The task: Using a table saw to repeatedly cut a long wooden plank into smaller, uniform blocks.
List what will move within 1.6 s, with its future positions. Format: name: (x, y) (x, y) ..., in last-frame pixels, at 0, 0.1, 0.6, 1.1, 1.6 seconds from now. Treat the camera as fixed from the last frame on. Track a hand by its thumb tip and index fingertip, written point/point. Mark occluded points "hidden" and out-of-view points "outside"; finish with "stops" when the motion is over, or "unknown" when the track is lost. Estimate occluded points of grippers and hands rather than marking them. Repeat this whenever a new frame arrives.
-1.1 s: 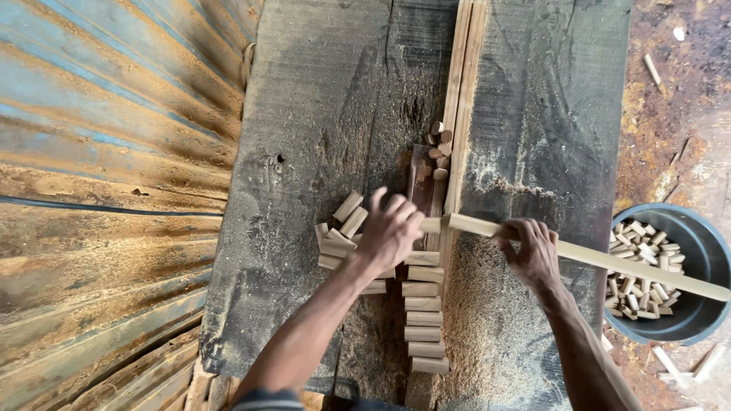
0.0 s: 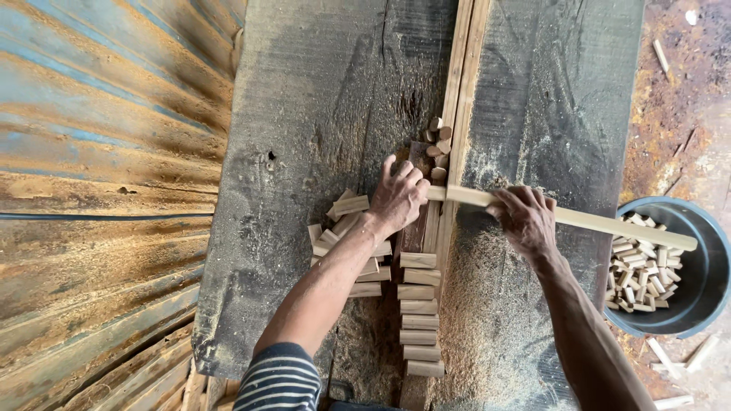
long wooden plank: (571, 218) (575, 216) (532, 242) (534, 231) (562, 222)
small wooden block: (432, 193) (431, 188) (351, 202) stops
left hand: (421, 198)/(418, 188) (421, 197)/(418, 186) (378, 238)/(375, 220) (416, 219)/(414, 207) (425, 203)/(419, 195)
right hand: (491, 207)/(492, 190) (493, 206)/(496, 188) (458, 236)/(456, 218) (489, 230)/(490, 212) (498, 211)/(503, 193)

